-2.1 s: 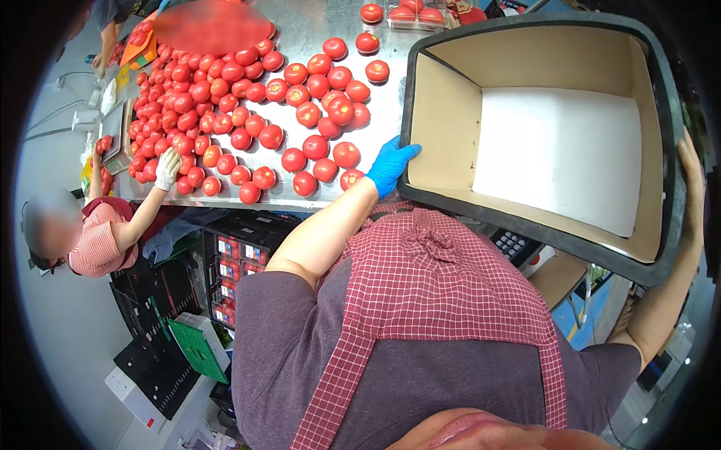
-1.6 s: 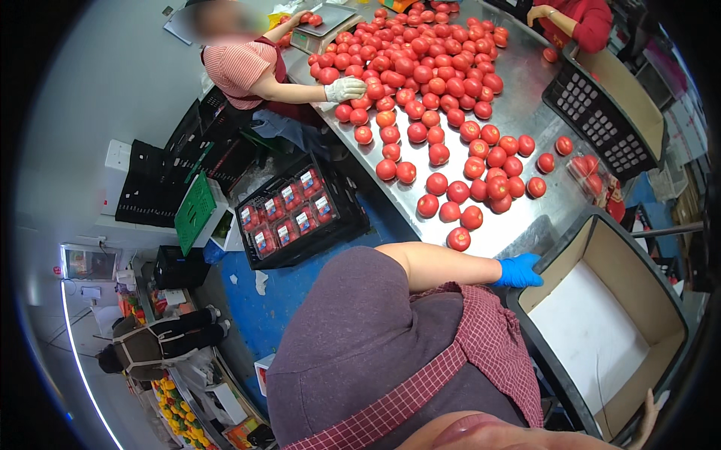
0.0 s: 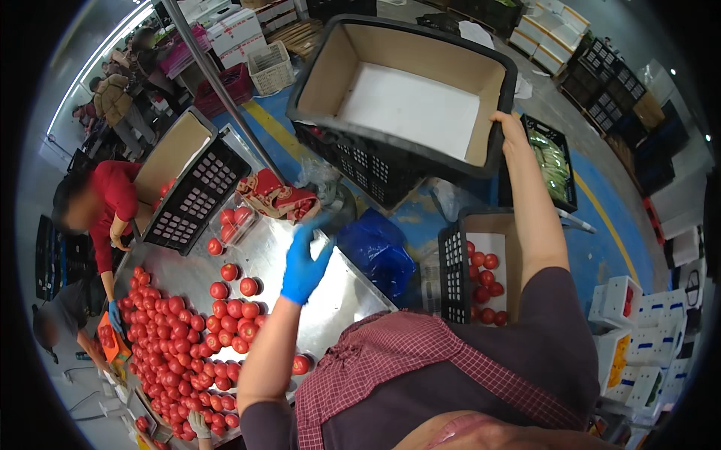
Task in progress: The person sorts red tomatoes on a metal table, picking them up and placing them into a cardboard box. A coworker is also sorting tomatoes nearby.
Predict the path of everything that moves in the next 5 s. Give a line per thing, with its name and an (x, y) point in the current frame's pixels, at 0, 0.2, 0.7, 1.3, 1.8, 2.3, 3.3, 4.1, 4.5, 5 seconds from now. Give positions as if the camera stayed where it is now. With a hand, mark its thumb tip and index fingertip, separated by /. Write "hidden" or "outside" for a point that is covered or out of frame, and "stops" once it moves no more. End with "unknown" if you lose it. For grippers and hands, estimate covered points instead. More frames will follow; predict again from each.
black cardboard-lined crate: (406, 101) (399, 94) (401, 83) (395, 76) stops
red tomato: hidden hidden hidden hidden hidden (262, 316) (256, 328) (245, 376) (240, 383) (232, 393)
red tomato: hidden hidden hidden hidden hidden (283, 385) (246, 380) (249, 386) (252, 386) (255, 387)
left hand: (325, 238)/(314, 212) (306, 322)/(302, 311) (314, 350)/(303, 340) (315, 363)/(295, 348) (297, 375)/(282, 358) (297, 386)/(278, 370) (262, 380)/(244, 368) (269, 385)/(244, 370) (270, 385)/(248, 372) (267, 384)/(253, 373)
right hand: (491, 118)/(492, 110) (467, 87)/(463, 89) (443, 94)/(463, 98) (346, 280)/(344, 261) (323, 359)/(315, 329) (317, 365)/(304, 340) (265, 337)/(252, 314) (272, 376)/(250, 350) (271, 380)/(252, 352) (272, 383)/(247, 356)

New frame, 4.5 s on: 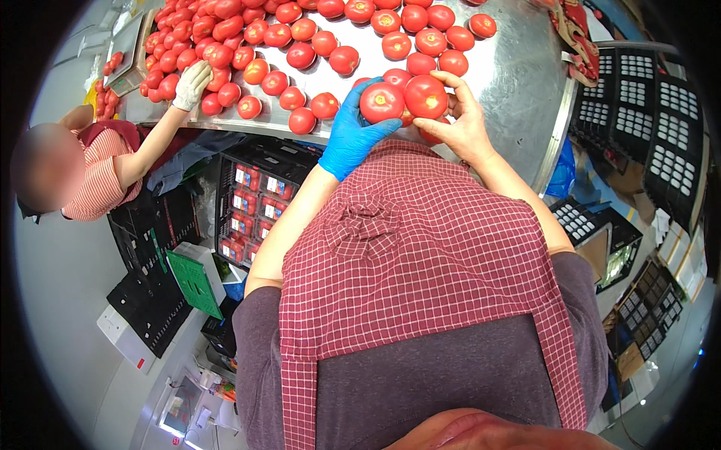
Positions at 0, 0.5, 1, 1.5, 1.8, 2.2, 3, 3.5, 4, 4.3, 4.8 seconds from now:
red tomato: (434, 128) (434, 128) (434, 128) (434, 128) (434, 128) (434, 128) (433, 128) (433, 129) (430, 120) (432, 114) (429, 113)
red tomato: (426, 97) (424, 100) (426, 105) (424, 108) (451, 99) (480, 113) stops
red tomato: (382, 102) (381, 106) (387, 113) (382, 112) (373, 111) (362, 116) (382, 141) (354, 146) stops
red tomato: (429, 93) (429, 93) (429, 93) (429, 93) (429, 93) (429, 93) (399, 102) (350, 110) (354, 116) stops
left hand: (399, 123)/(379, 80) (396, 118)/(379, 85) (377, 104)/(389, 95) (351, 93)/(395, 108) (351, 93)/(386, 103) (347, 99)/(370, 102) (406, 124)/(390, 83) (352, 113)/(348, 103) (365, 123)/(349, 107) stops
right hand: (417, 123)/(433, 73) (411, 126)/(429, 72) (447, 89)/(415, 106) (447, 87)/(407, 109) (458, 94)/(449, 86) (441, 112)/(448, 84) (423, 91)/(402, 115) (437, 140)/(436, 109) (427, 135)/(431, 102) (425, 131)/(435, 96) (427, 126)/(428, 97)

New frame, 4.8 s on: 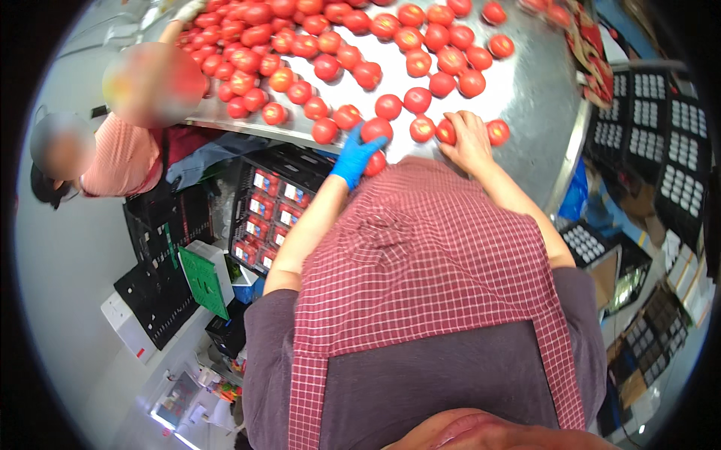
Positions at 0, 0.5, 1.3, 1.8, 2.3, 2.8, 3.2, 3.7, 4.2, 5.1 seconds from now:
red tomato: (376, 132) (378, 130) (379, 130) (378, 130) (379, 131) (379, 132) (377, 112) hidden hidden hidden
red tomato: (422, 129) (420, 130) (421, 129) (421, 130) (421, 130) (421, 131) (385, 88) (360, 103) (399, 122) (393, 129)
left hand: (385, 138)/(374, 122) (387, 136)/(380, 122) (387, 135)/(382, 122) (387, 135)/(382, 121) (386, 136)/(382, 122) (386, 136)/(382, 122) (393, 127)/(369, 98) (266, 126)/(252, 137) (257, 113)/(256, 129) (267, 113)/(257, 127)
right hand: (444, 144)/(447, 115) (425, 144)/(423, 114) (424, 143)/(422, 115) (425, 143)/(423, 115) (425, 144)/(423, 115) (427, 143)/(422, 115) (387, 108)/(388, 71) (368, 122)/(367, 86) (398, 140)/(403, 114) (396, 144)/(399, 118)

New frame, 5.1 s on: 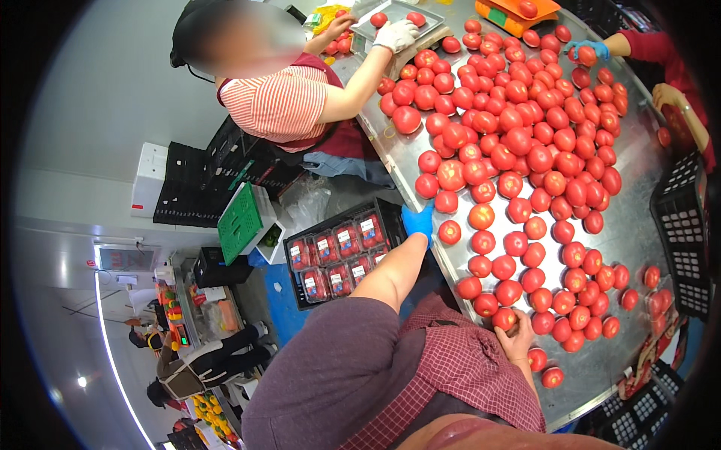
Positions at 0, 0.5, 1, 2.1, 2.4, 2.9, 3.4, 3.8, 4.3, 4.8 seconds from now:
red tomato: (505, 318) (506, 318) (506, 318) (505, 318) (504, 315) (502, 316) (507, 330) (583, 376) (580, 384) (580, 384)
left hand: (434, 199)/(414, 196) (432, 196)/(415, 196) (434, 197)/(414, 195) (419, 195)/(414, 192) (413, 190)/(414, 200) (411, 185)/(408, 196) (417, 190)/(413, 195) (444, 246)/(430, 228) (525, 279)/(539, 256) (521, 288)/(527, 252)
right hand: (495, 327)/(514, 312) (497, 325)/(515, 311) (497, 325)/(515, 311) (492, 326)/(512, 310) (487, 323)/(508, 306) (483, 323)/(506, 302) (492, 334)/(513, 316) (576, 368)/(587, 374) (539, 324)/(557, 310) (536, 298)/(536, 279)

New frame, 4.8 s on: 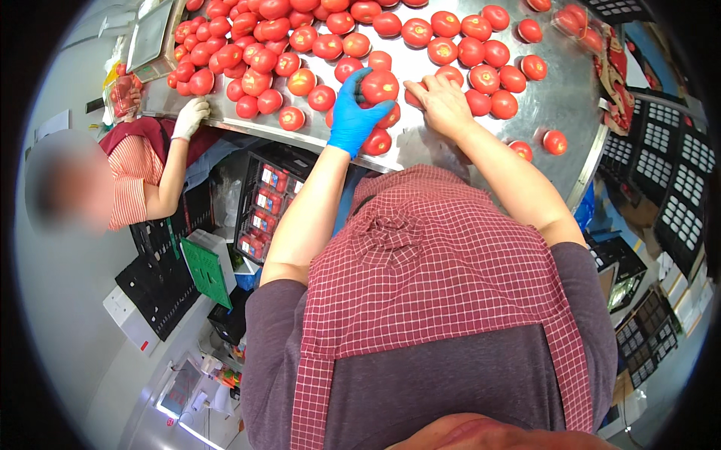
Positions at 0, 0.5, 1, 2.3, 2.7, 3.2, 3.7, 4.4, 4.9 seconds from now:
red tomato: (380, 87) (390, 108) (397, 112) (389, 114) (390, 107) (386, 124) (397, 154) (288, 117) hidden
red tomato: (416, 94) (431, 103) (437, 109) (430, 115) (430, 117) (426, 120) (417, 122) (358, 47) (422, 67)
left hand: (393, 103)/(370, 72) (403, 130)/(378, 87) (413, 132)/(385, 87) (358, 99)/(394, 107) (397, 109)/(394, 104) (365, 98)/(388, 99) (410, 124)/(411, 116) (265, 94)/(272, 90) (195, 52)/(217, 39)
right hand: (426, 99)/(409, 84) (424, 120)/(432, 85) (430, 126)/(435, 93) (445, 109)/(419, 118) (444, 107)/(416, 125) (415, 143)/(421, 99) (412, 124)/(404, 101) (361, 58)/(356, 34) (429, 67)/(423, 57)

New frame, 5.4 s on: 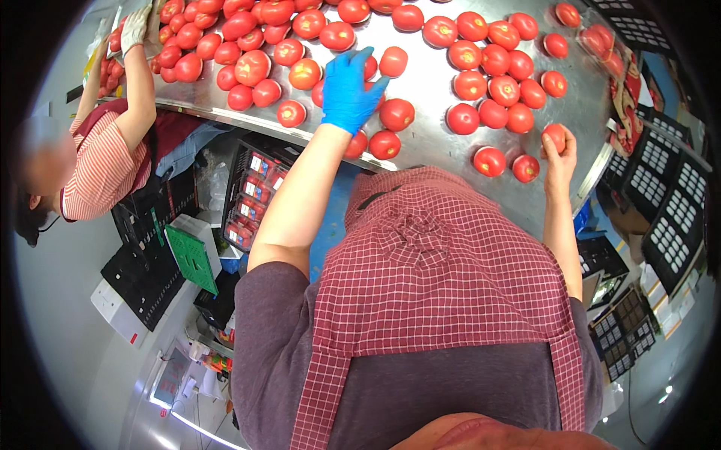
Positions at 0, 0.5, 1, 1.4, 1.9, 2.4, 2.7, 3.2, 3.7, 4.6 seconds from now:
red tomato: (367, 66) (362, 62) (338, 104) (276, 63) hidden hidden hidden hidden hidden hidden
red tomato: (397, 114) (397, 114) (397, 116) (369, 85) hidden hidden hidden hidden hidden hidden
red tomato: (470, 85) (470, 85) (470, 85) (470, 85) (470, 85) (473, 70) (471, 71) (460, 75) hidden hidden
left hand: (383, 77)/(368, 47) (376, 68)/(371, 43) (325, 77)/(343, 69) (254, 77)/(277, 63) (365, 112)/(352, 84) (404, 133)/(398, 102) (397, 143)/(396, 121) (416, 129)/(418, 107) (432, 127)/(451, 114) (435, 152)/(453, 130)
right hand: (544, 135)/(554, 125) (506, 136)/(518, 118) (402, 134)/(395, 97) (370, 98)/(376, 72) (450, 89)/(449, 60) (460, 74)/(472, 49) (446, 77)/(460, 45) (426, 78)/(433, 60) (503, 72)/(523, 54) (523, 26)/(536, 22)

